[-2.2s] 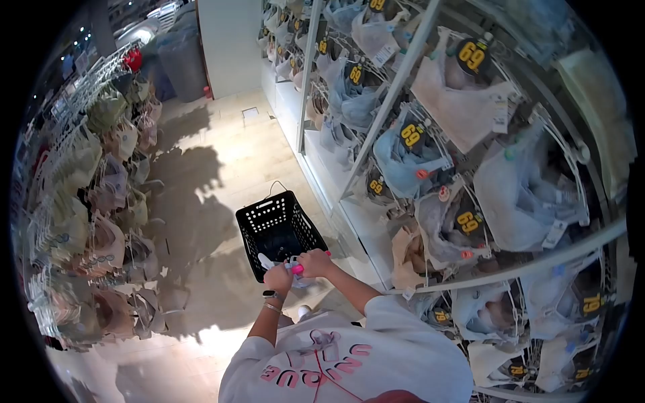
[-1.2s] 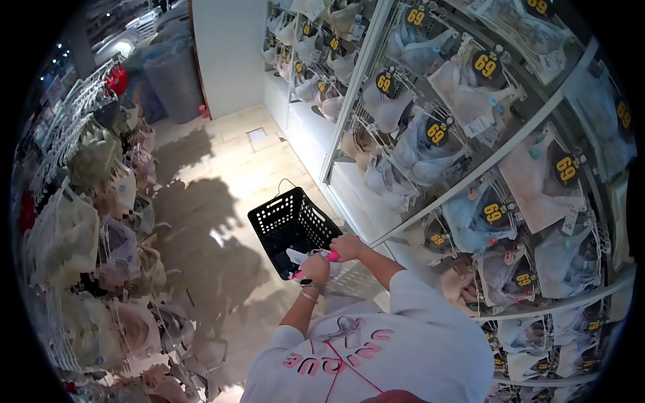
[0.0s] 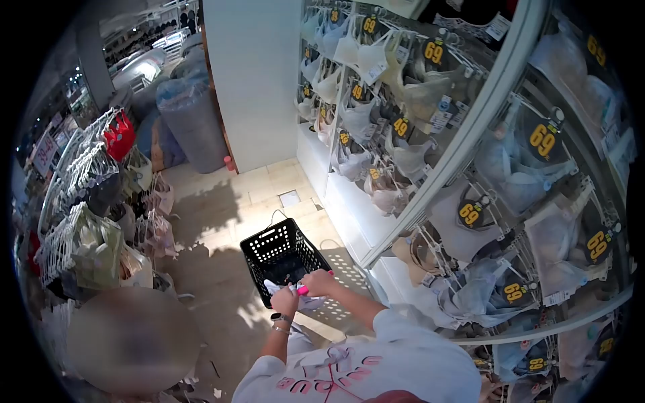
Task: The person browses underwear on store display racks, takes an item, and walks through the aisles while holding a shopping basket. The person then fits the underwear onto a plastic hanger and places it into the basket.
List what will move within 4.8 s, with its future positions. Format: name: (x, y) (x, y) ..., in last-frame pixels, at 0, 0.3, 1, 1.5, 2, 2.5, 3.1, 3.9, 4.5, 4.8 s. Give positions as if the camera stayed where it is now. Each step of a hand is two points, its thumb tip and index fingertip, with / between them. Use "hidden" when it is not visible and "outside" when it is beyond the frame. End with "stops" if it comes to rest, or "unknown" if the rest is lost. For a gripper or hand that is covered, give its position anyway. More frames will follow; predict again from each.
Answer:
black shopping basket with pink handle: (284, 260) (277, 245) (268, 220) (255, 199) stops
light blue lace bra: (292, 296) (271, 270) (250, 216) (242, 182) (235, 171) (232, 119) (279, 113) (349, 134) (358, 143) (352, 142)
left hand: (292, 284)/(289, 293) (275, 256)/(273, 266) (253, 208)/(251, 217) (240, 173)/(240, 179) (240, 165)/(240, 173) (240, 102)/(241, 111) (292, 93)/(286, 93) (344, 109)/(341, 110) (349, 112)/(345, 113) (346, 115)/(342, 116)
right hand: (304, 293)/(308, 285) (288, 265)/(292, 259) (264, 216)/(267, 212) (250, 179)/(254, 178) (248, 172)/(250, 169) (242, 145)/(251, 125) (375, 75)/(379, 73) (447, 66)/(475, 73) (435, 71)/(461, 80) (433, 68)/(458, 79)

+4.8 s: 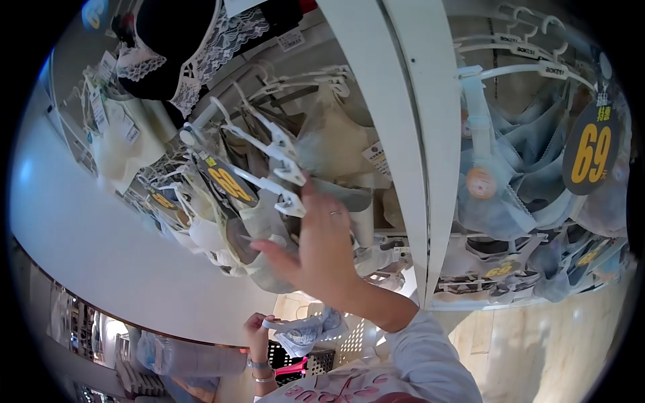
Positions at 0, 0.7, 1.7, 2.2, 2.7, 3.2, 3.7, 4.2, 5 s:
light blue lace bra: (307, 331) (313, 333) (293, 338) (287, 346) (266, 352) (220, 356) (242, 365) (249, 364) (254, 357)
left hand: (271, 317)/(270, 322) (269, 313)/(268, 320) (265, 320)/(265, 324) (267, 332)/(271, 329) (222, 368)/(215, 359) (190, 361)/(184, 355) (224, 368)/(228, 365) (232, 369)/(235, 371) (225, 356)/(230, 356)
right hand: (258, 242)/(308, 181) (284, 190)/(331, 142) (291, 180)/(327, 139) (264, 285)/(299, 257) (318, 344)/(321, 334) (257, 331)/(259, 321) (254, 340)/(255, 330) (266, 342)/(268, 338) (283, 331)/(287, 328)

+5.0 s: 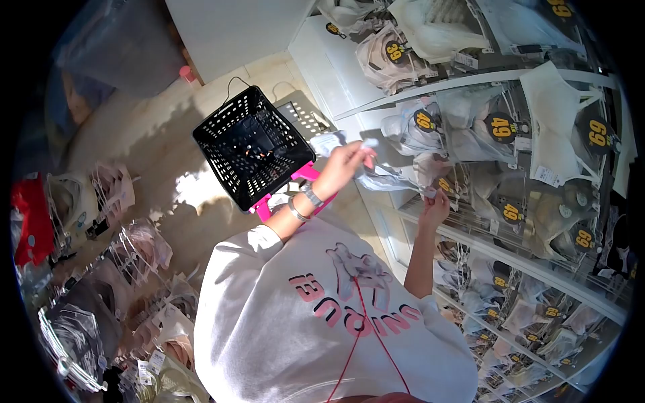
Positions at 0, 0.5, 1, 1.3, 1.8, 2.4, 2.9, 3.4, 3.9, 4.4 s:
light blue lace bra: (368, 169) (366, 180) (414, 195) (409, 202) (402, 225) (383, 244) (340, 299) (289, 294) (218, 269) (220, 254)
left hand: (367, 150)/(373, 156) (421, 212)/(420, 211) (398, 175)/(385, 155) (402, 205)/(404, 193) (402, 230)/(411, 215) (388, 243)/(391, 225) (339, 298)/(339, 283) (286, 299)/(284, 289) (206, 273)/(202, 266) (131, 381)/(125, 362)
right hand: (439, 191)/(439, 189) (388, 193)/(393, 184) (439, 188)/(431, 182) (436, 188)/(429, 183) (428, 203)/(420, 200) (403, 240)/(394, 231) (347, 298)/(346, 290) (296, 292)/(297, 286) (216, 266)/(218, 260) (219, 258)/(220, 251)

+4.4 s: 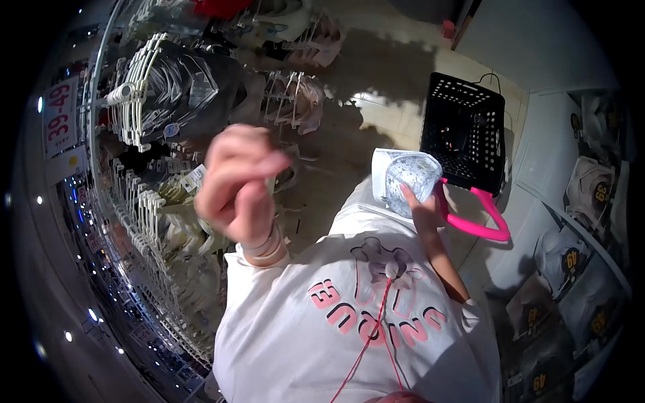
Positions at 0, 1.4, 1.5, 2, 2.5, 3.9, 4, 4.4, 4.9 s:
light blue lace bra: (406, 181) (423, 189) (423, 188) (422, 187) (402, 206) hidden hidden (375, 291) (363, 316)
right hand: (405, 184)/(407, 179) (419, 192)/(420, 180) (420, 190)/(422, 180) (422, 189)/(423, 183) (402, 220)/(410, 214) unknown

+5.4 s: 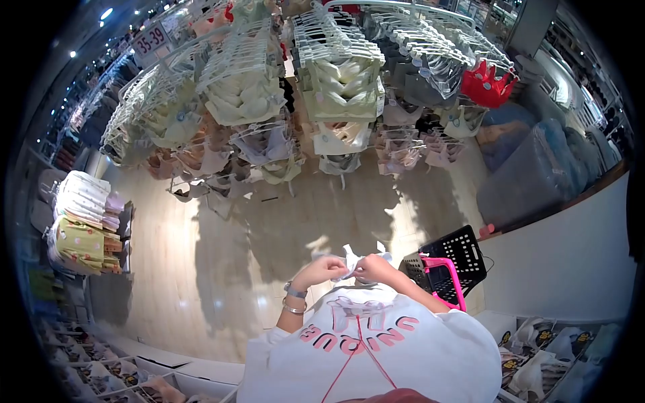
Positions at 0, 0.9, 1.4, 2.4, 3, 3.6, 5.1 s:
black shopping basket with pink handle: (448, 267) (448, 267) (448, 267) (448, 267) (435, 257) (394, 237) (250, 254)
light blue lace bra: (355, 264) (338, 248) (324, 268) (410, 282) (390, 293) (391, 295) (259, 314)
left hand: (347, 269)/(346, 272) (297, 254)/(306, 250) (311, 267)/(316, 261) (396, 289)/(397, 287) (441, 296)/(435, 292) (425, 295)/(419, 291) (251, 282)/(249, 283)
right hand: (353, 276)/(356, 272) (400, 225)/(397, 215) (394, 240)/(392, 240) (451, 259)/(452, 263) (437, 288)/(440, 291) (421, 288)/(425, 286) (241, 280)/(245, 275)

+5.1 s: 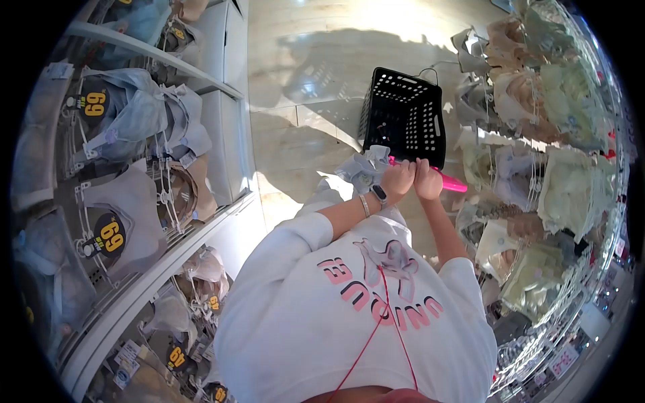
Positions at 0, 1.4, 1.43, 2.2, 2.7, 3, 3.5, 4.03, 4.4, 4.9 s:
black shopping basket with pink handle: (404, 121) outside outside outside outside outside outside outside outside hidden
light blue lace bra: (365, 169) outside outside outside outside outside outside outside outside hidden
left hand: (410, 172)/(409, 169) outside outside outside outside outside outside outside outside unknown
right hand: (416, 161)/(421, 168) outside outside outside outside outside outside outside unknown

